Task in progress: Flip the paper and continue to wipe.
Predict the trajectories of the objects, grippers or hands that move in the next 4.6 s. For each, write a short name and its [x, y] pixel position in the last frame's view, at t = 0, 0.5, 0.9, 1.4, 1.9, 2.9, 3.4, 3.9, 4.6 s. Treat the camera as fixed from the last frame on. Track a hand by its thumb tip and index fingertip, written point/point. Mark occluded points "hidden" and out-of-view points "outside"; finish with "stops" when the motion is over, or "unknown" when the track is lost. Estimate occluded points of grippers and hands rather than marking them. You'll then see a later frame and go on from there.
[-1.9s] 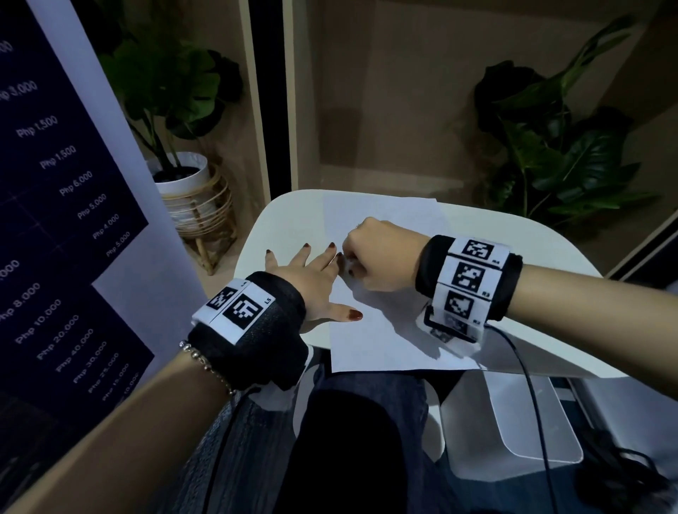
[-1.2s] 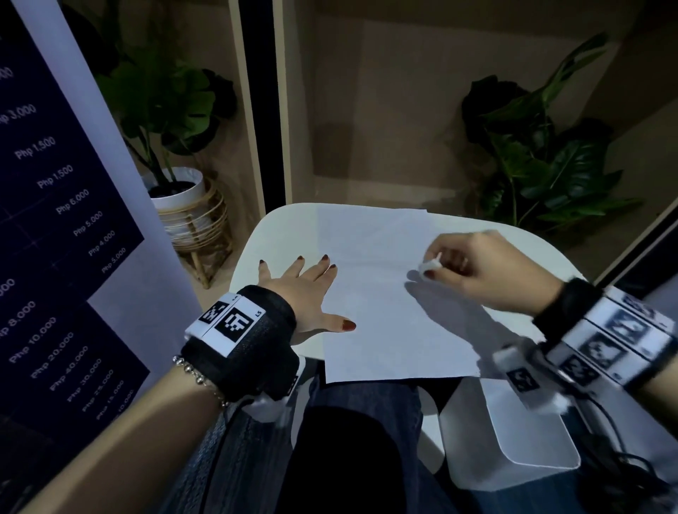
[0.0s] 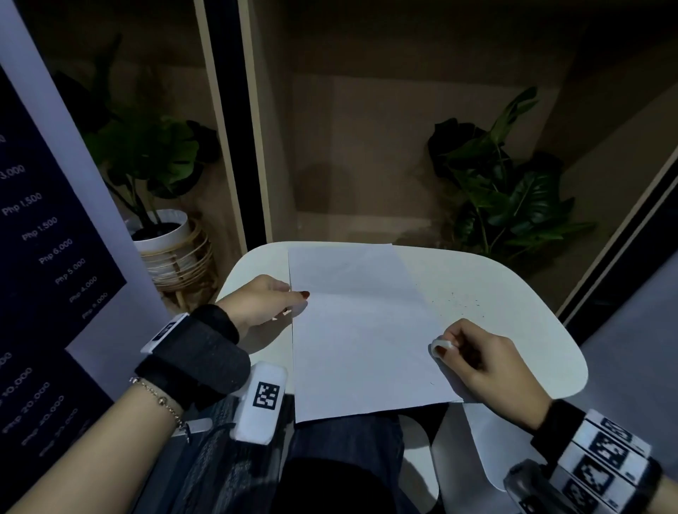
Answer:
white sheet of paper: [360, 320] [356, 311] [371, 257] [388, 234] [327, 246] [314, 321] [319, 326] [334, 329] [320, 333]
small white eraser: [440, 347] [447, 341] [461, 329] [463, 332] [462, 334] [453, 336] [445, 321] [404, 328] [373, 333]
left hand: [307, 302]/[301, 312] [315, 237]/[307, 261] [404, 158]/[383, 173] [412, 131]/[393, 145] [307, 161]/[305, 169] [259, 315]/[246, 298] [293, 333]/[285, 300] [334, 347]/[325, 305] [347, 362]/[353, 325]
right hand: [440, 344]/[449, 355] [442, 341]/[452, 349] [460, 331]/[468, 342] [465, 333]/[472, 343] [463, 334]/[470, 345] [452, 332]/[458, 343] [444, 317]/[453, 329] [407, 324]/[407, 322] [376, 326]/[375, 335]

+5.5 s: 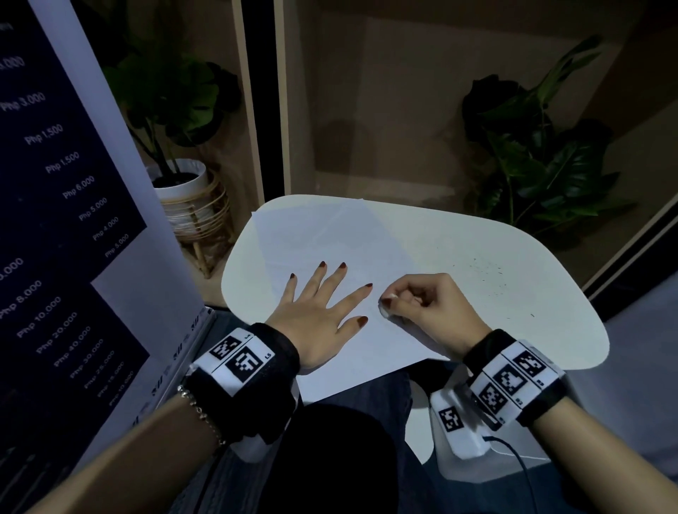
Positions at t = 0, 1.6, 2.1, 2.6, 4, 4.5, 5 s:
white sheet of paper: [341, 282] hidden hidden [336, 283] [334, 277] [328, 280] [321, 275]
small white eraser: [386, 306] hidden hidden [372, 276] [371, 299] [366, 319] [355, 263]

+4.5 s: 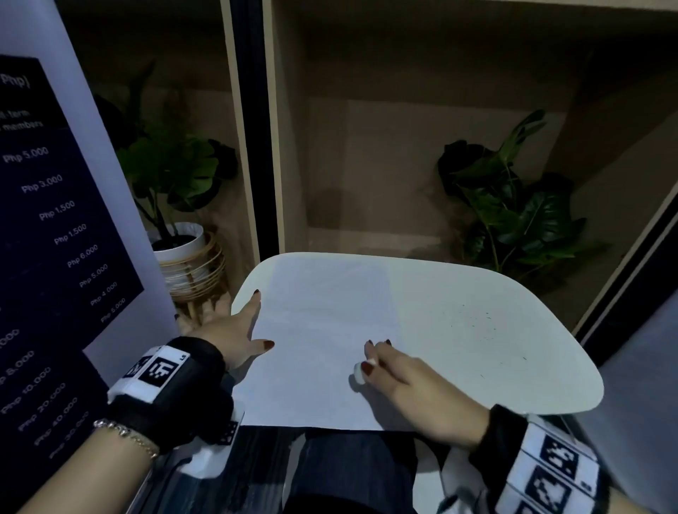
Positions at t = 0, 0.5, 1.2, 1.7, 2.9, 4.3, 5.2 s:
small white eraser: [361, 372] [347, 317] [386, 322] [364, 338] [353, 378] [346, 332] [376, 329]
left hand: [275, 342]/[258, 289] [295, 339]/[298, 311] [312, 375]/[305, 320] [312, 375]/[303, 321] [257, 346]/[254, 293] [283, 377]/[300, 332] [275, 356]/[277, 303]
right hand: [362, 357]/[376, 380] [345, 307]/[354, 332] [382, 321]/[392, 336] [365, 329]/[375, 338] [351, 370]/[356, 385] [347, 323]/[353, 344] [373, 322]/[372, 339]

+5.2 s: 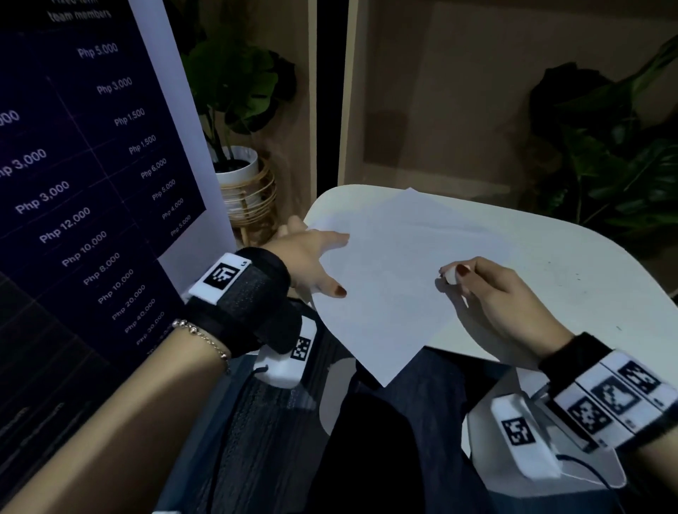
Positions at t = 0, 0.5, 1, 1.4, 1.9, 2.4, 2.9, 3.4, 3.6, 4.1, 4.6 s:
white sheet of paper: [397, 265] [408, 263] [406, 248] [412, 251] stops
small white eraser: [452, 274] [420, 303] [432, 281] [429, 288] [421, 310] [423, 303] [426, 298] [422, 270] [381, 314] [401, 288] [448, 272]
left hand: [344, 287]/[346, 235] [371, 285]/[338, 255] [393, 295]/[388, 237] [407, 315]/[417, 272] [419, 332]/[417, 270] [420, 334]/[415, 270] [416, 336]/[415, 271] [415, 342]/[401, 261] [415, 343]/[395, 258] [414, 321]/[394, 256] [421, 326]/[415, 269]
right hand: [451, 267]/[447, 285] [417, 301]/[416, 307] [439, 277]/[430, 275] [435, 281]/[427, 285] [421, 303]/[416, 307] [426, 300]/[420, 306] [426, 291]/[421, 300] [442, 285]/[427, 283] [443, 296]/[430, 303] [399, 291]/[402, 281] [447, 270]/[451, 268]

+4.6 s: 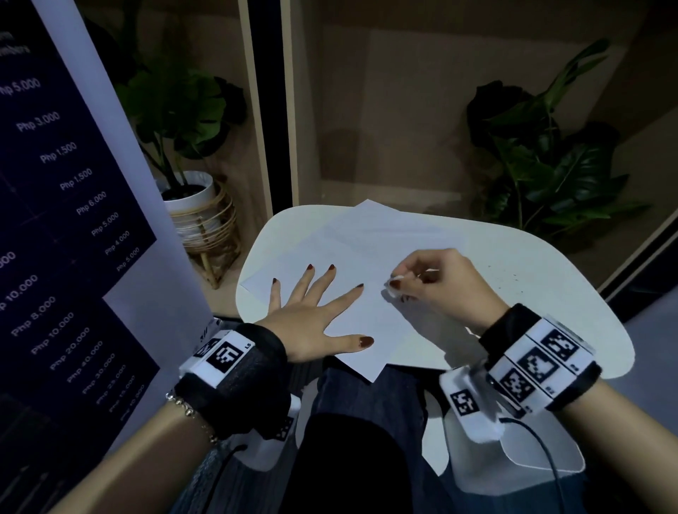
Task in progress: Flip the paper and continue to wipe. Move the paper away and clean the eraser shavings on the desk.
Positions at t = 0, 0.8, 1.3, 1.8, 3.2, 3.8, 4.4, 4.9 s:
white sheet of paper: [358, 267] [358, 267] [355, 267] [333, 187] [306, 261] [312, 262] stops
small white eraser: [393, 286] [393, 302] [439, 276] [480, 290] [353, 285] stops
left hand: [370, 343]/[363, 286] [351, 389]/[352, 279] [355, 336]/[371, 302] [263, 169]/[269, 169] [348, 370]/[358, 313] [374, 300]/[372, 288] [418, 323]/[415, 295] [431, 313]/[415, 288]
right hand: [392, 285]/[395, 282] [393, 308]/[398, 306] [439, 276]/[439, 280] [483, 285]/[476, 296] [352, 277]/[363, 282] [437, 337]/[425, 295] [472, 359]/[457, 309] [568, 345]/[555, 310]

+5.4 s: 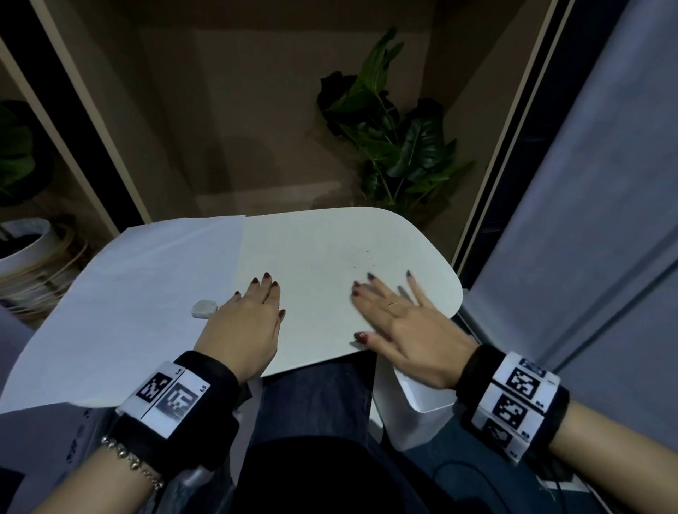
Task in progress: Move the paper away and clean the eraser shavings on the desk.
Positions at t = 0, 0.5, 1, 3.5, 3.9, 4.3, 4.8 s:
left hand: [278, 304]/[278, 275] [275, 294]/[279, 268] [280, 313]/[270, 301] [270, 314]/[242, 265] [273, 304]/[249, 237] [329, 250]/[292, 228] [308, 217]/[274, 221]
right hand: [362, 335]/[350, 292] [306, 318]/[306, 290] [310, 309]/[314, 299] [285, 271]/[298, 254] [344, 237]/[360, 228] [400, 232]/[407, 244] [408, 250]/[410, 249]

